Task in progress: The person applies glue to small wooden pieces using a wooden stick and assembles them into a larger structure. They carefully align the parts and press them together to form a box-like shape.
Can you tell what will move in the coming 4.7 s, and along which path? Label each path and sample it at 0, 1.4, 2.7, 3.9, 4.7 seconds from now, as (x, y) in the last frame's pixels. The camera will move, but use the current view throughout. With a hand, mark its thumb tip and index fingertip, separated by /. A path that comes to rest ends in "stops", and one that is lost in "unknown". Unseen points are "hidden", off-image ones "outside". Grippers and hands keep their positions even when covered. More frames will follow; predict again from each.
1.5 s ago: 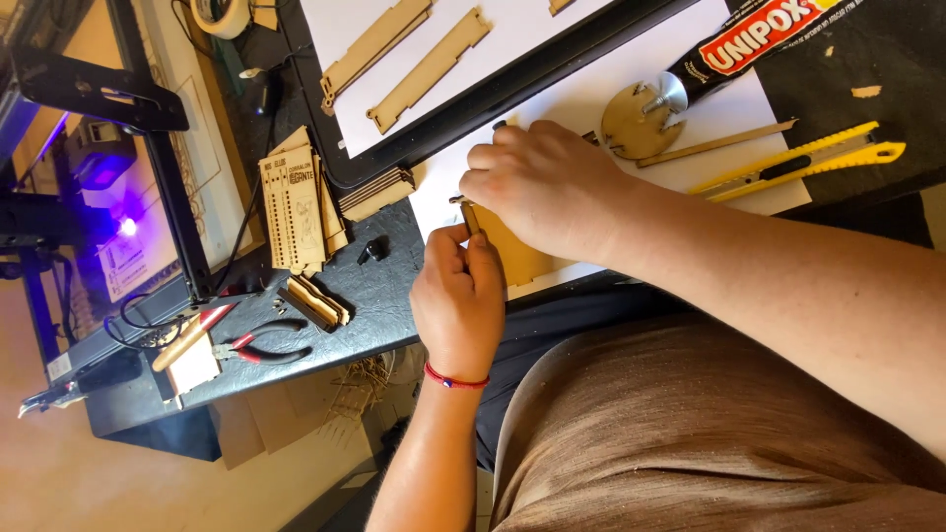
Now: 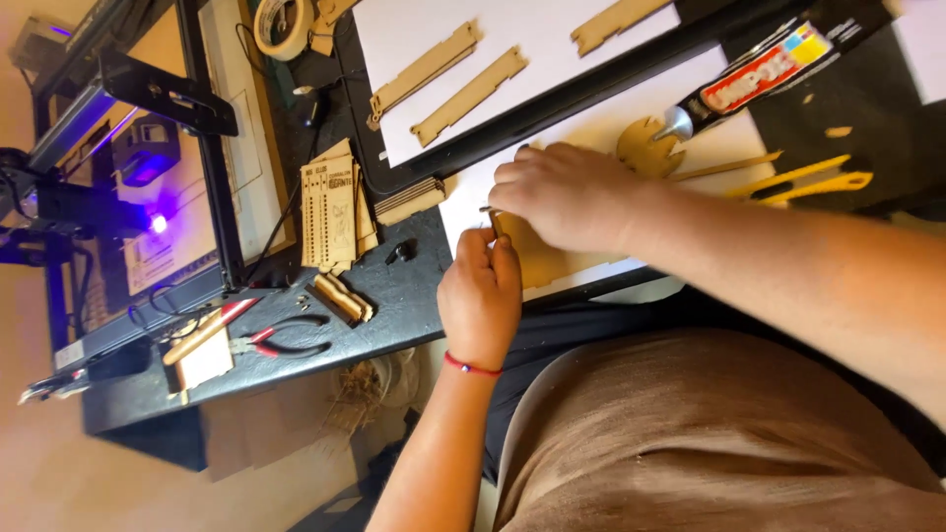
partly assembled wooden box: (538, 254) (519, 253) (521, 248) (522, 249) (511, 249)
left hand: (500, 244)/(495, 242) (527, 276)/(491, 242) (523, 266)/(502, 227) (524, 264)/(505, 229) (507, 268)/(504, 230)
right hand: (532, 191)/(518, 218) (557, 262)/(547, 215) (562, 245)/(554, 205) (597, 242)/(553, 207) (583, 250)/(540, 210)

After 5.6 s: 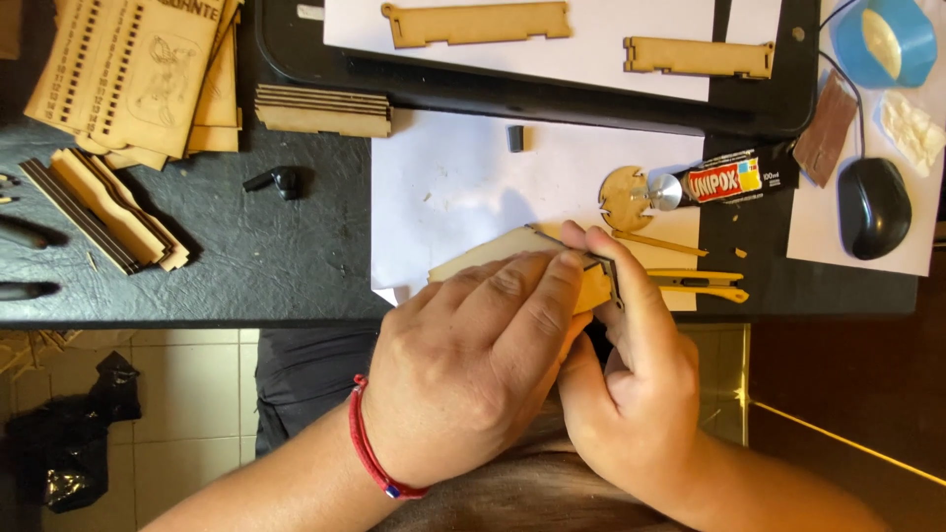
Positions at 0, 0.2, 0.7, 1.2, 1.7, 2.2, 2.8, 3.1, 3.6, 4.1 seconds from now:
partly assembled wooden box: (535, 266) (531, 266) (531, 265) (507, 262) (518, 266) (557, 275) (574, 283) (577, 275) (543, 235) (510, 222)
left hand: (573, 308)/(569, 252) (580, 306)/(572, 253) (568, 299)/(573, 256) (509, 296)/(499, 238) (440, 278)/(440, 228) (564, 277)/(580, 261) (580, 301)/(621, 266) (590, 284)/(620, 255) (543, 222)/(584, 192) (404, 260)/(394, 183)
right hand: (587, 319)/(592, 233) (602, 327)/(590, 234) (603, 346)/(579, 239) (543, 298)/(571, 197) (589, 260)/(628, 213) (587, 268)/(562, 246) (569, 269)/(560, 245) (576, 266)/(556, 248) (551, 246)/(575, 262) (594, 201)/(596, 171)

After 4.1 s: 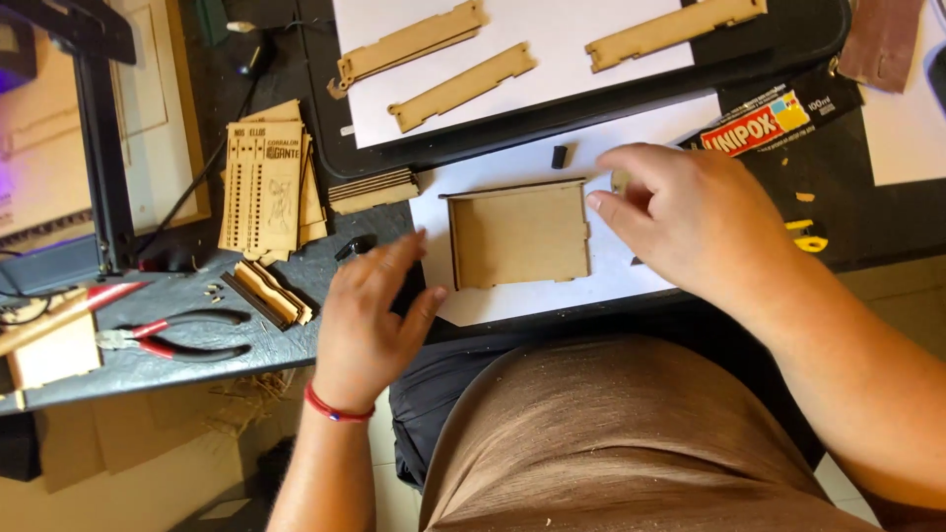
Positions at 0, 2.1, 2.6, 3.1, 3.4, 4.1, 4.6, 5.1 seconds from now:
notched wooden side panel: (461, 86) (461, 86) (461, 86) (461, 86) (477, 92) (517, 294) (550, 284) (569, 285)
left hand: (444, 290)/(422, 234) (432, 293)/(432, 274) (435, 294)/(437, 278) (431, 282)/(432, 262) (448, 144)/(437, 121) (472, 285)/(480, 302) (545, 310)/(558, 298) (638, 218)/(616, 165)
right hand: (594, 201)/(594, 173) outside unknown

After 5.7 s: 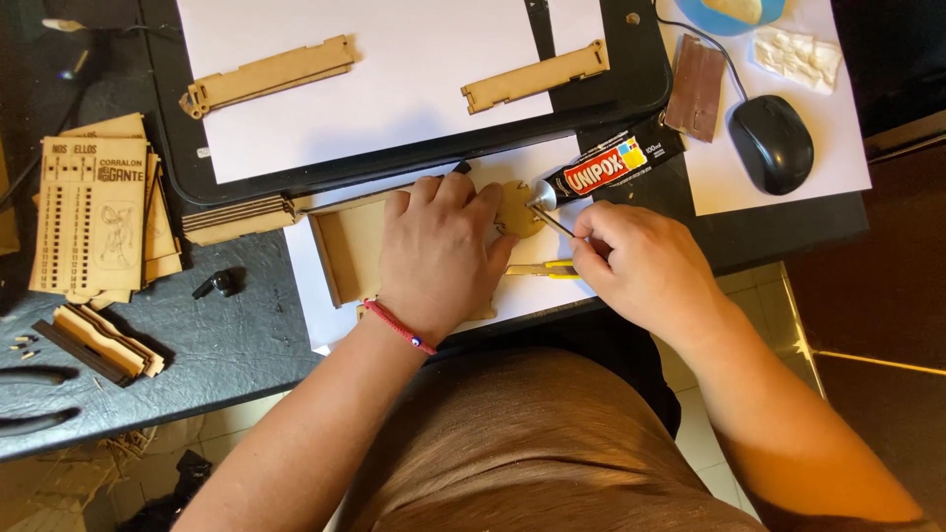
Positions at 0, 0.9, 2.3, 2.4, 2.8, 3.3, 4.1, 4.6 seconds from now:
notched wooden side panel: (476, 315) (476, 315) (476, 315) (476, 315) (445, 307) (450, 341) (377, 439) (401, 454)
thin wooden glue stick: (569, 232) (573, 214) (561, 217) (566, 220) (603, 203) (685, 98) (603, 169) (604, 162)
left hand: (505, 241)/(492, 199) (498, 248)/(483, 197) (498, 242)/(483, 204) (489, 245)/(477, 208) (433, 342)/(422, 315) (429, 343)/(416, 349) (355, 465)/(362, 443) (379, 476)/(392, 458)
right hand: (579, 242)/(582, 242) (595, 226)/(594, 224) (598, 217)/(576, 224) (609, 216)/(584, 223) (615, 223)/(612, 209) (725, 129)/(678, 155) (636, 183)/(641, 186) (657, 163)/(637, 185)

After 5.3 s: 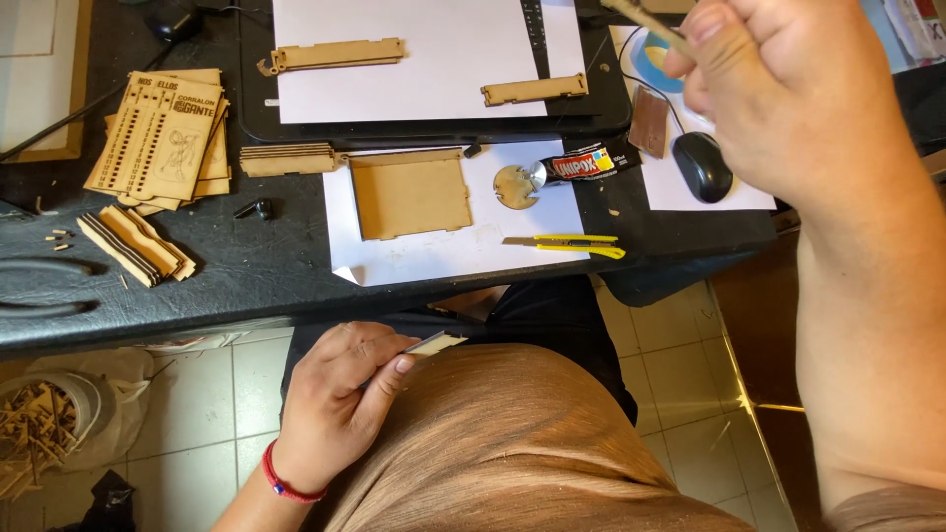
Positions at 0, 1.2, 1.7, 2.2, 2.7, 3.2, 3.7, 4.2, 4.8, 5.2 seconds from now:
notched wooden side panel: (418, 350) (427, 351) (446, 347) (478, 345) (503, 227) (493, 348) (469, 335) (479, 339) stops
thin wooden glue stick: (655, 25) (665, 159) (655, 275) (674, 312) (625, 336) (610, 154) (575, 295) (553, 285) stops
left hand: (405, 358)/(413, 349) (415, 359)/(422, 361) (433, 341)/(451, 346) (466, 340)/(465, 362) (475, 241)/(480, 273) (469, 358)/(481, 354) (463, 343)/(474, 335) (472, 348)/(480, 337) stops
right hand: (701, 4)/(687, 62) (711, 175)/(696, 176) (649, 309)/(630, 284) (686, 333)/(667, 304) (647, 337)/(625, 326) (631, 190)/(623, 169) (588, 301)/(564, 286) (567, 293)/(550, 271) stops

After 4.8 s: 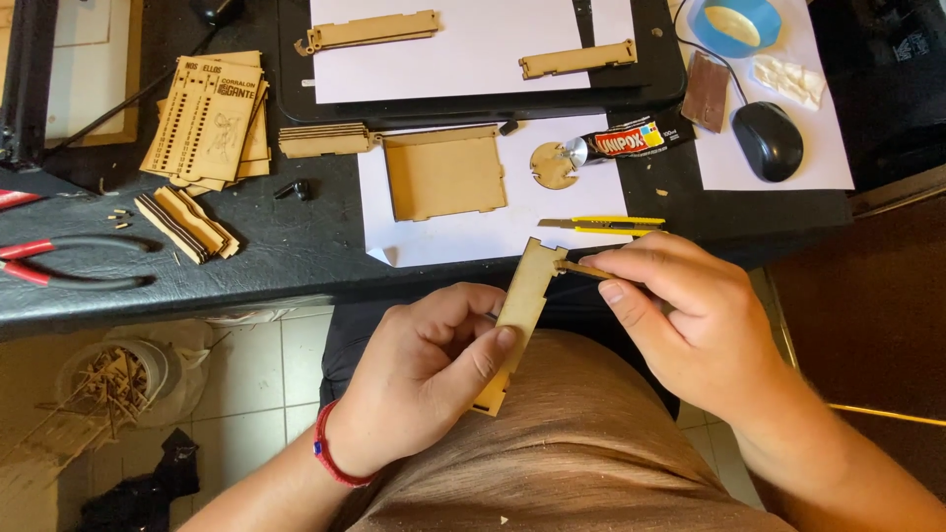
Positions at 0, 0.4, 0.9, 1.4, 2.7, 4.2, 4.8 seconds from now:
thin wooden glue stick: (597, 273) (599, 274) (610, 274) (604, 284) (605, 266) (564, 312) (561, 314)
right hand: (606, 283)/(590, 263) (609, 283)/(594, 263) (627, 281)/(608, 261) (624, 294)/(605, 276) (627, 277)/(609, 267) (581, 315)/(568, 305) (578, 318)/(562, 308)

